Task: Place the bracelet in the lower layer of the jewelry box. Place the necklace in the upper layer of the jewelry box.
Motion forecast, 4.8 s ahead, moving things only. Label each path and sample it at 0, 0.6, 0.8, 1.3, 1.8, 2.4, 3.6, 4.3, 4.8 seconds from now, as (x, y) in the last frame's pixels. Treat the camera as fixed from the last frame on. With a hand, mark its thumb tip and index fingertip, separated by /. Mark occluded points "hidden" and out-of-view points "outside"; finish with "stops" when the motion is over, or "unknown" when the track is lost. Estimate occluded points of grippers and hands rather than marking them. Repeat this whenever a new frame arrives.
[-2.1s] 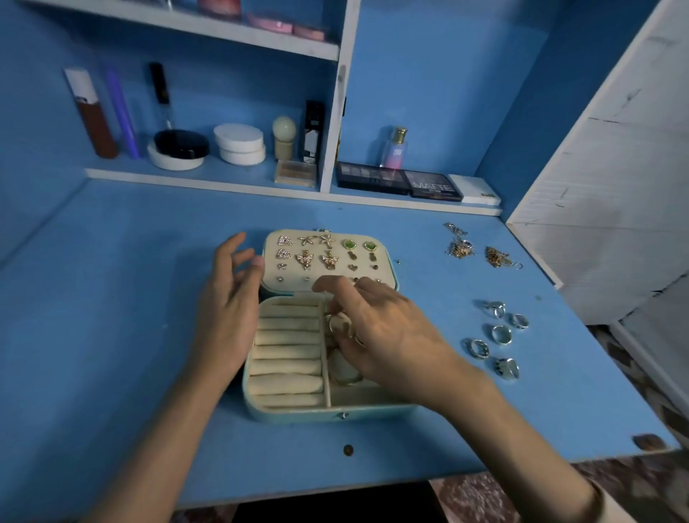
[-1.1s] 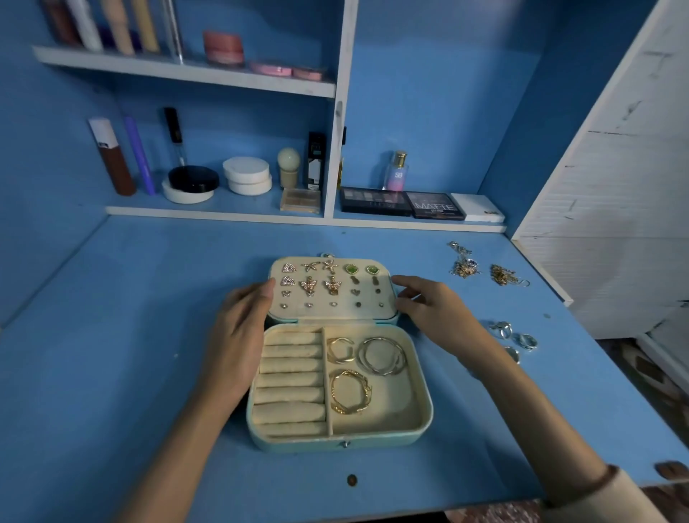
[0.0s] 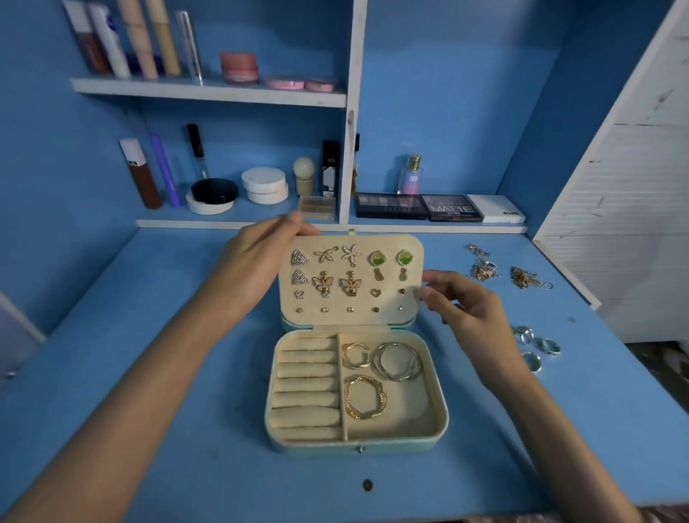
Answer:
teal jewelry box: (355, 367) (355, 367) (355, 367) (355, 367) (353, 355) (352, 351) stops
cream earring panel: (351, 280) (353, 363) stops
gold beaded necklace: (523, 278) (523, 278) (523, 278) (523, 278) (523, 278) (523, 278) (523, 278) (528, 272) (484, 292)
thin gold chain necklace: (535, 281) (535, 281) (535, 281) (535, 281) (535, 281) (535, 281) (535, 281) (507, 295) (482, 306)
gold link chain necklace: (519, 280) (519, 280) (519, 280) (519, 280) (519, 280) (519, 280) (519, 280) (497, 288) (478, 295)
silver pendant necklace: (487, 265) (487, 265) (487, 265) (487, 265) (483, 266) (478, 268) (509, 235) (466, 287) (466, 287)
left hand: (302, 206)/(323, 233) (279, 266)/(286, 260) (277, 265)/(284, 260) (271, 262)/(280, 254) (292, 278)/(293, 274) (289, 271)/(300, 263) stops
right hand: (421, 289)/(414, 280) (445, 325)/(432, 320) (444, 283)/(429, 279) (409, 268)/(407, 270) (444, 239)/(430, 234) (485, 273)/(481, 271) (528, 199)/(531, 200) (518, 282)/(513, 279) (483, 286)/(471, 281)

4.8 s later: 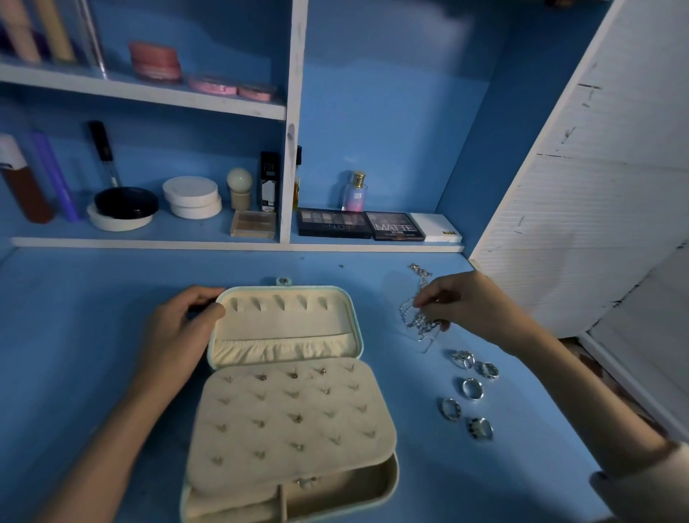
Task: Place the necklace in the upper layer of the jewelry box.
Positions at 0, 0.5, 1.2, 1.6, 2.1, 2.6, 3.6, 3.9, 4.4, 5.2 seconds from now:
teal jewelry box: (290, 394) (292, 392) (301, 377) stops
gold beaded necklace: (430, 321) (413, 285) (266, 301) (243, 310) (243, 312) (243, 310) (237, 313) stops
thin gold chain necklace: (428, 336) (393, 341) stops
gold link chain necklace: (424, 325) (377, 339) stops
left hand: (224, 305)/(231, 294) (221, 306)/(232, 294) (226, 301)/(234, 269) (218, 301)/(233, 269) (223, 290)/(231, 263) (225, 287)/(229, 261) (224, 286)/(224, 257) (224, 286)/(224, 256) (224, 283)/(221, 253) (223, 286)/(218, 255)
right hand: (428, 312)/(417, 309) (434, 249)/(417, 241) (267, 244)/(252, 222) (240, 271)/(217, 253) (252, 290)/(240, 274) (265, 287)/(235, 278) (251, 332)/(235, 296) (258, 337)/(230, 315) (268, 314)/(248, 273) (278, 316)/(278, 278)

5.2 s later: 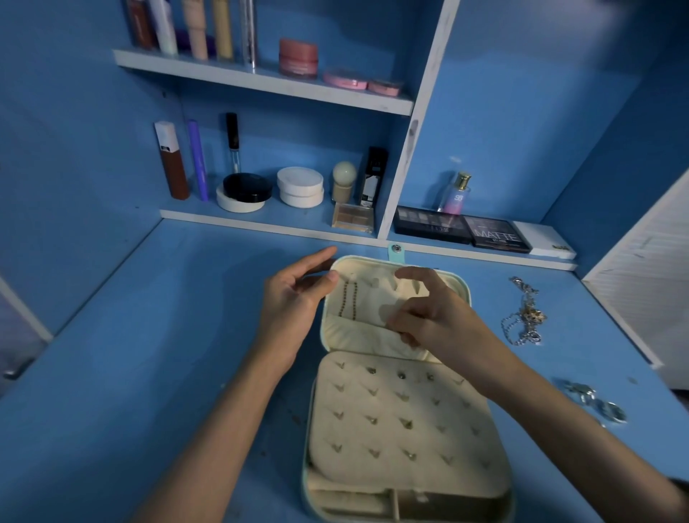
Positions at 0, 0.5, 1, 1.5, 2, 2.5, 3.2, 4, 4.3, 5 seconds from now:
thin gold chain necklace: (509, 359) (509, 359) (509, 359) (492, 356) (515, 328) (547, 276) (380, 304) stops
right hand: (387, 312)/(388, 274) (418, 313)/(414, 275) (453, 303)/(439, 276) (491, 370)/(493, 365) (537, 304)/(539, 309) (539, 234)/(544, 239) (379, 260)/(376, 267) (399, 327)/(404, 324) (394, 337)/(402, 324) (391, 357)/(377, 315)

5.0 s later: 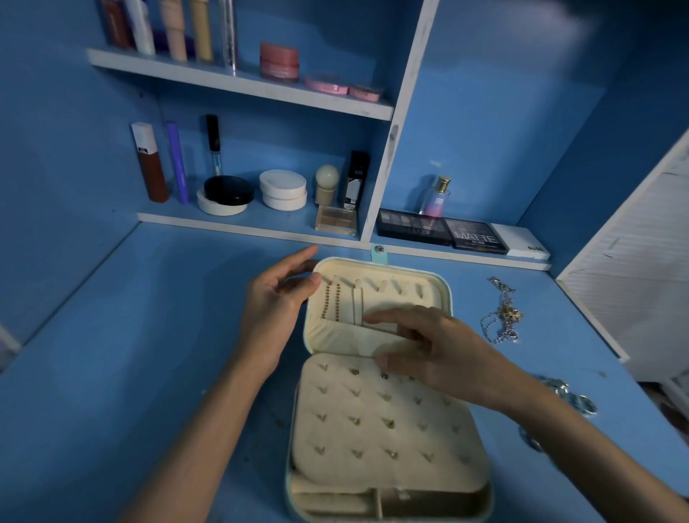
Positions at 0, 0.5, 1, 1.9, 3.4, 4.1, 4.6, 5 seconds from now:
gold link chain necklace: (462, 352) (462, 352) (462, 352) (473, 296) (438, 300) (384, 309) stops
right hand: (373, 357)/(360, 317) (374, 355)/(357, 325) (457, 281)/(456, 282) (494, 274)/(485, 285) (434, 256)/(417, 209) (412, 307)/(379, 280) (407, 308)/(392, 296) (402, 342)/(419, 344)

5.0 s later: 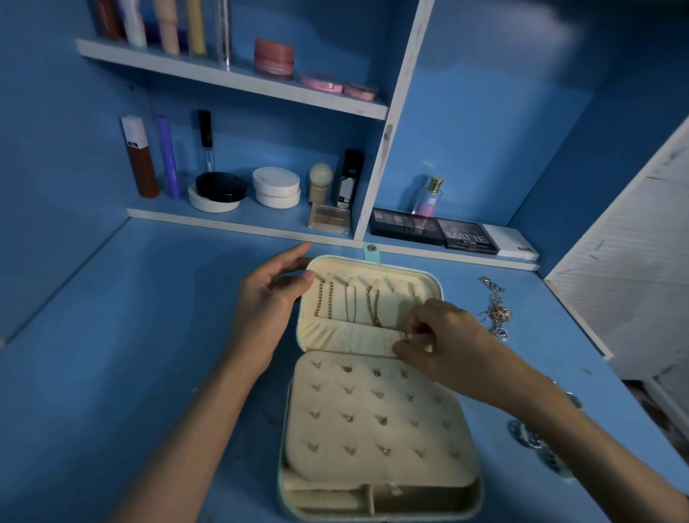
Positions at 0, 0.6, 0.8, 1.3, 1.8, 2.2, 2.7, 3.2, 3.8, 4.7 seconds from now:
right hand: (395, 340)/(411, 343) (397, 313)/(390, 312) (393, 317)/(378, 294) (394, 327)/(373, 314) (401, 337)/(383, 330) (421, 317)/(398, 306) (429, 309)/(424, 279) (432, 313)/(425, 292) (426, 305)/(407, 283) (487, 332)/(492, 338)

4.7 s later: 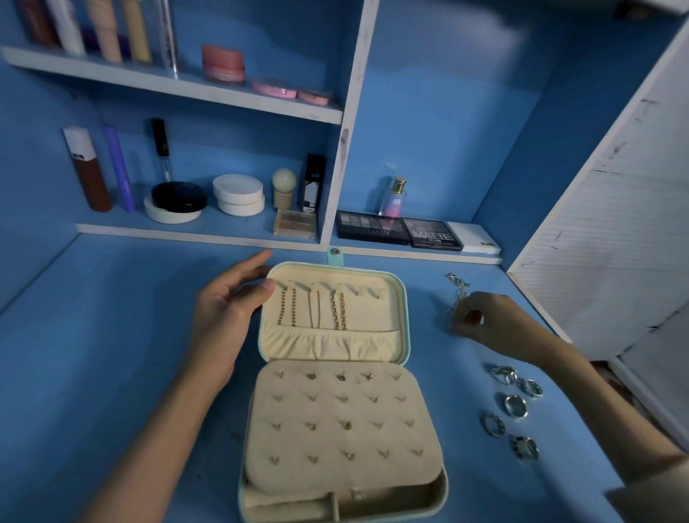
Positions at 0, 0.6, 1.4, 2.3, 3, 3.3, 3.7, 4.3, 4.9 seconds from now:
silver pendant necklace: (456, 316) (479, 248) (442, 339) (465, 258) (412, 230) (380, 218) (361, 223) (367, 321) (367, 328)
right hand: (453, 327)/(457, 332) (523, 190)/(526, 189) (484, 273)/(449, 252) (463, 149)/(439, 156) (424, 137)/(401, 116) (418, 99)/(380, 100) (393, 117)/(349, 122) (392, 245)/(370, 235) (359, 284)/(343, 250)

